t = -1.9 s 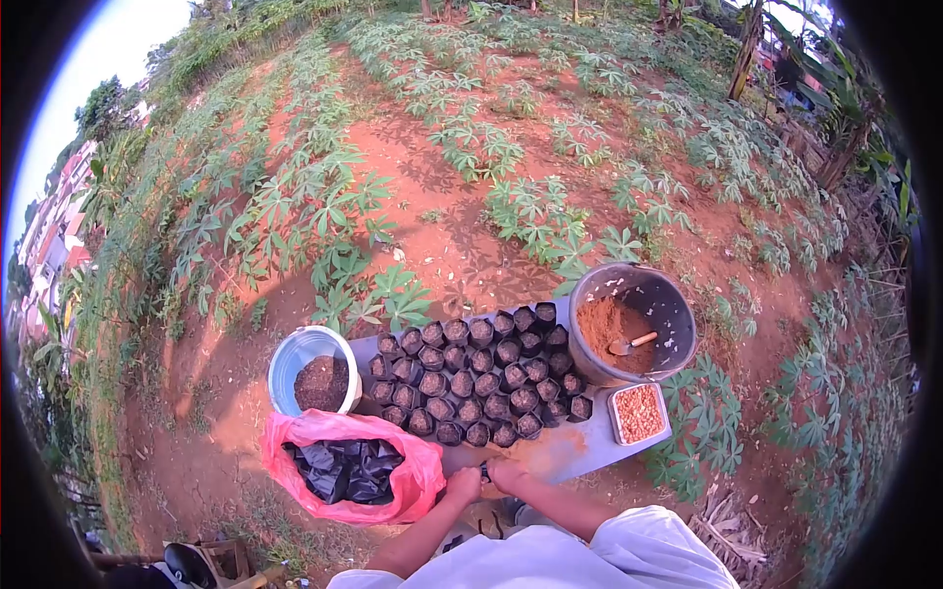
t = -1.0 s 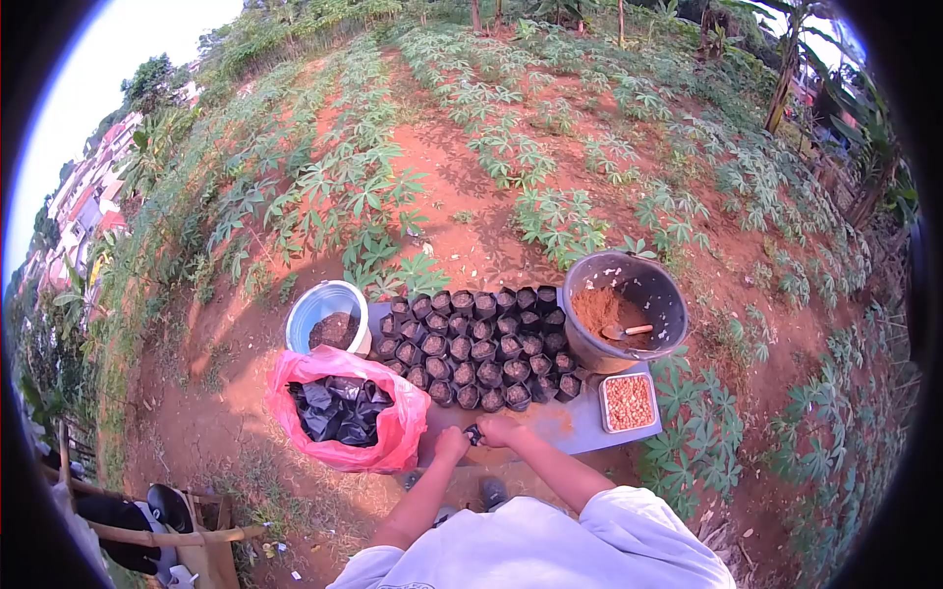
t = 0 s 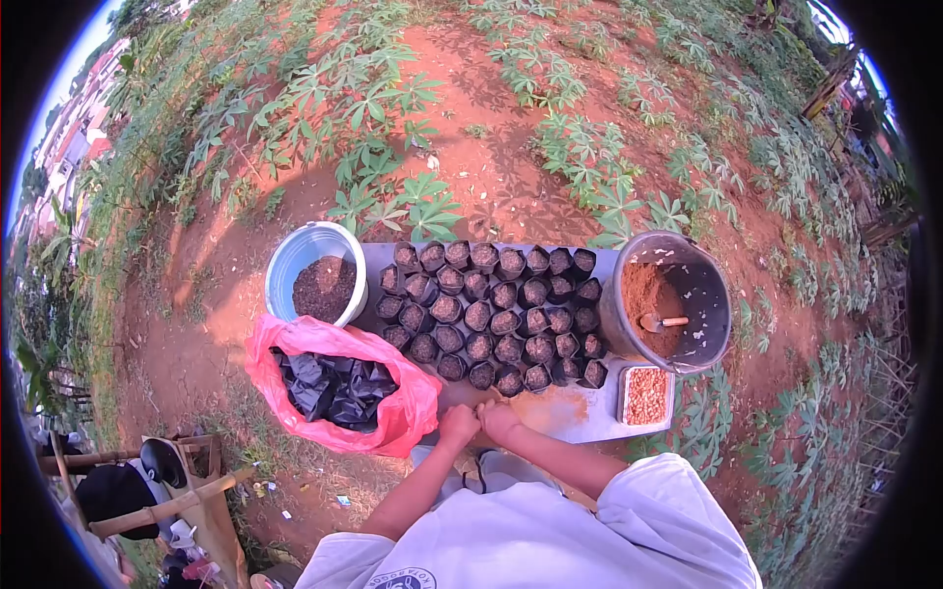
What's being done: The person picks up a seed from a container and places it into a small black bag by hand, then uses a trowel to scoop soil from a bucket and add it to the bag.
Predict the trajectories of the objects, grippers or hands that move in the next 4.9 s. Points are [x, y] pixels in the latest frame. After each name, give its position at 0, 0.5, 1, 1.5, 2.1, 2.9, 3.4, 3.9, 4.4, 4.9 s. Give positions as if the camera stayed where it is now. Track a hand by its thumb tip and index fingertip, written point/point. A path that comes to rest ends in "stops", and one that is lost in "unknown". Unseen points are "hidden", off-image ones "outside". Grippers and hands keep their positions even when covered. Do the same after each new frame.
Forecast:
left hand: [483, 416]/[474, 425] [482, 412]/[472, 407] [475, 405]/[466, 405] [477, 410]/[472, 413] [476, 414]/[470, 411] [476, 408]/[466, 414] [479, 408]/[466, 406] stops

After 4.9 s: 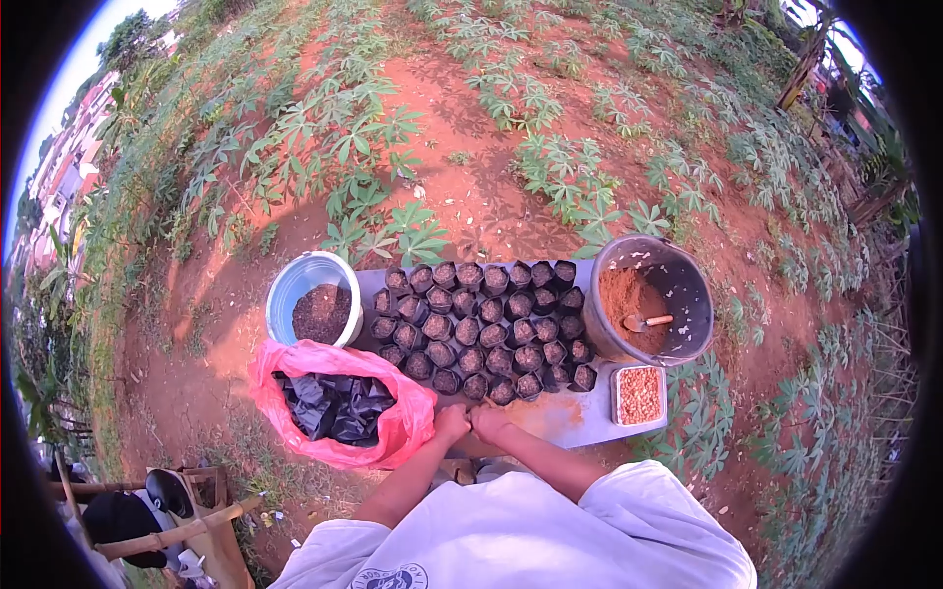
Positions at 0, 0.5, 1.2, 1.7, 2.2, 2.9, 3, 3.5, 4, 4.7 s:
right hand: [476, 426]/[478, 412] [471, 433]/[480, 436] [471, 428]/[476, 416] [473, 428]/[474, 418] [472, 430]/[472, 431] [470, 426]/[472, 418] [468, 423]/[472, 417] [469, 425]/[470, 415] [470, 442]/[471, 431] [470, 428]/[466, 416]

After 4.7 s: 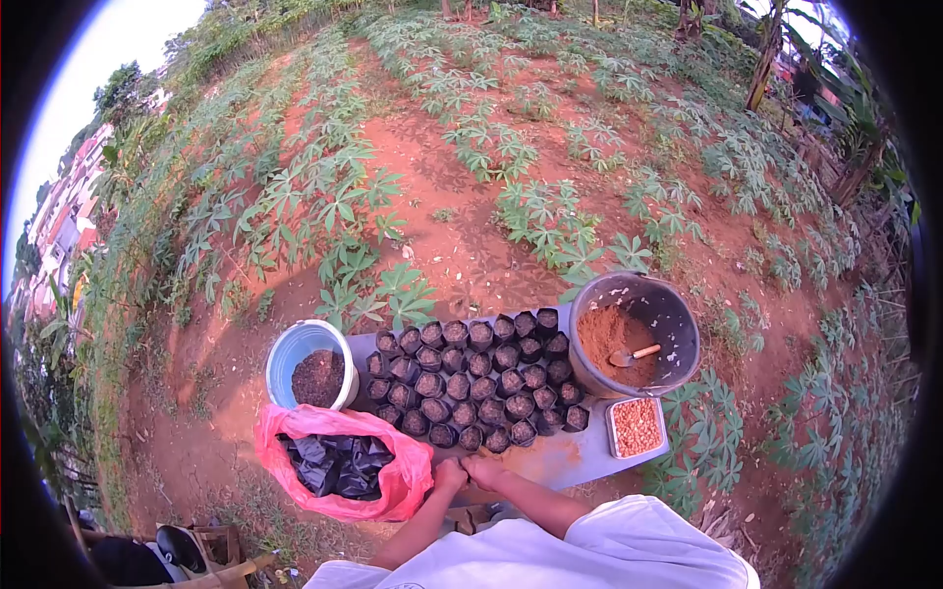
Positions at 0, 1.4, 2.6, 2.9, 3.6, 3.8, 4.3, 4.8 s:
small black planting bag: hidden [466, 465] [484, 471] [486, 475] [475, 486] [470, 477] [487, 476] [509, 484]
left hand: [459, 471]/[459, 471] [468, 469]/[462, 467] [480, 481]/[478, 470] [478, 485]/[477, 481] [464, 488]/[464, 485] [457, 476]/[457, 470] [477, 485]/[472, 473] [497, 499]/[511, 484]
right hand: [470, 477]/[465, 466] [478, 475]/[477, 465] [499, 479]/[497, 468] [502, 481]/[498, 472] [483, 479]/[485, 473] [484, 474]/[487, 471] [500, 471]/[502, 474] [521, 472]/[521, 477]

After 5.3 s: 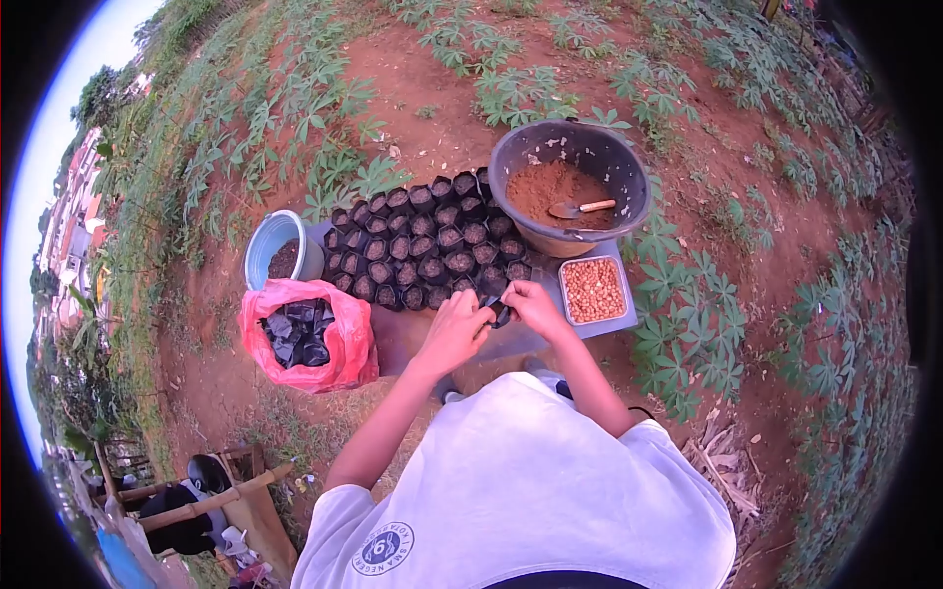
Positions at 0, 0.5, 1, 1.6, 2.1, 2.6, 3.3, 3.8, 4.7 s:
small black planting bag: [495, 311] [551, 278] [552, 274] [554, 274] [570, 274] [574, 273] [567, 274] [569, 276] [549, 299]
left hand: [486, 329]/[490, 319] [540, 298]/[538, 294] [545, 275]/[537, 271] [541, 272]/[538, 271] [545, 252]/[561, 255] [555, 254]/[588, 261] [537, 256]/[569, 265] [541, 259]/[572, 266] [530, 284]/[556, 290]
right hand: [503, 297]/[506, 305] [560, 267]/[561, 274] [563, 265]/[570, 271] [568, 265]/[575, 269] [589, 255]/[595, 262] [591, 254]/[598, 264] [591, 280]/[572, 262] [591, 286]/[574, 267] [601, 302]/[602, 279]

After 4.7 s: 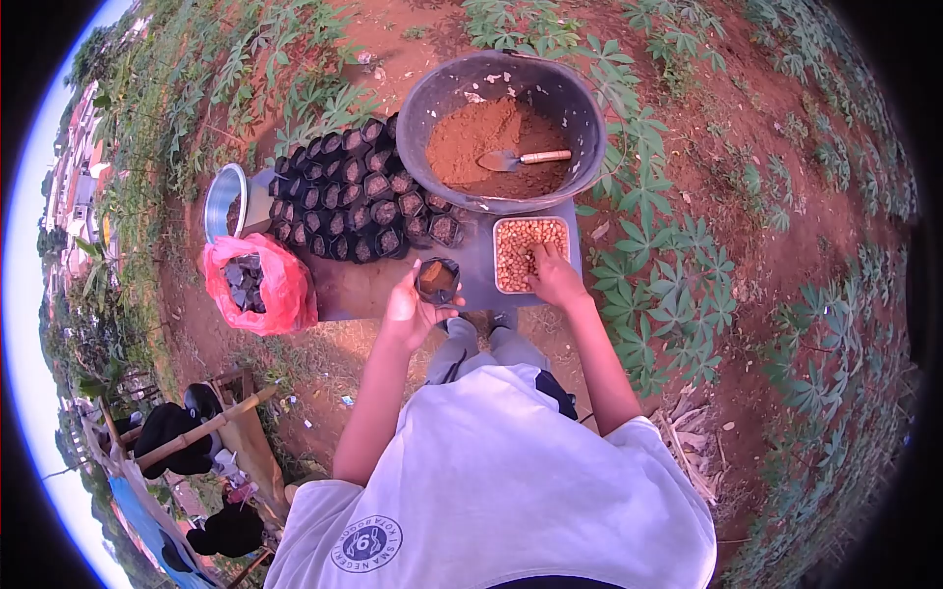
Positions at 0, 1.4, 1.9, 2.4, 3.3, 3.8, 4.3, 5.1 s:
small black planting bag: [438, 281] [441, 290] [464, 302] [447, 355] [385, 448] [365, 454] [383, 400] [420, 288]
small pale seed: hidden hidden [538, 267] [451, 383] hidden hidden hidden hidden
left hand: [415, 263]/[448, 270] [418, 275]/[451, 276] [443, 287]/[474, 291] [424, 338]/[458, 342] [358, 437]/[380, 433] [344, 439]/[371, 449] [370, 388]/[392, 395] [402, 276]/[431, 276]
right hand: [531, 275]/[538, 248] [530, 266]/[525, 250] [539, 270]/[547, 269] [460, 387]/[460, 376] [381, 501]/[377, 492] [386, 489]/[377, 475] [469, 397]/[477, 372] [539, 276]/[540, 261]

